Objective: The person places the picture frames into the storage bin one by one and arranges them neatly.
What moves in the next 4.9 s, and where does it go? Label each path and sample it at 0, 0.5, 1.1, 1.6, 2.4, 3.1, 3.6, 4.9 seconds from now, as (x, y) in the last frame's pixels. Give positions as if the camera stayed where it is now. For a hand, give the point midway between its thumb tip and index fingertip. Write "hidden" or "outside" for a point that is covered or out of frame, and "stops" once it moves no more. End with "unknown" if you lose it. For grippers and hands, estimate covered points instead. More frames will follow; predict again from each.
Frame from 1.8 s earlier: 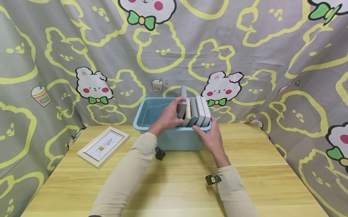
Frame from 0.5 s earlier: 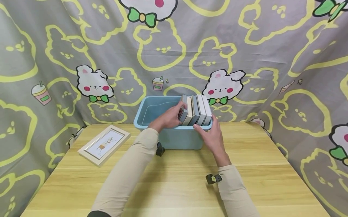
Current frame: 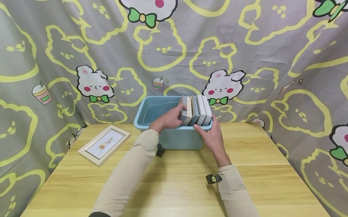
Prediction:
left hand: (185, 115) (185, 112) (160, 108) (141, 103) (125, 122) (123, 138) stops

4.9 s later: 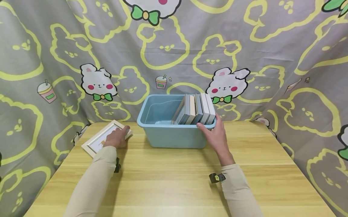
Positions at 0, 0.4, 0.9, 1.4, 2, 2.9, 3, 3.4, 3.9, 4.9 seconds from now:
cream wooden picture frame: (107, 139) (104, 134) (107, 131) (107, 128) (107, 114) (118, 91) (121, 88) (135, 81) (153, 86) (173, 98)
left hand: (125, 136) (121, 130) (119, 125) (116, 121) (114, 112) (125, 93) (127, 91) (141, 87) (157, 92) (175, 105)

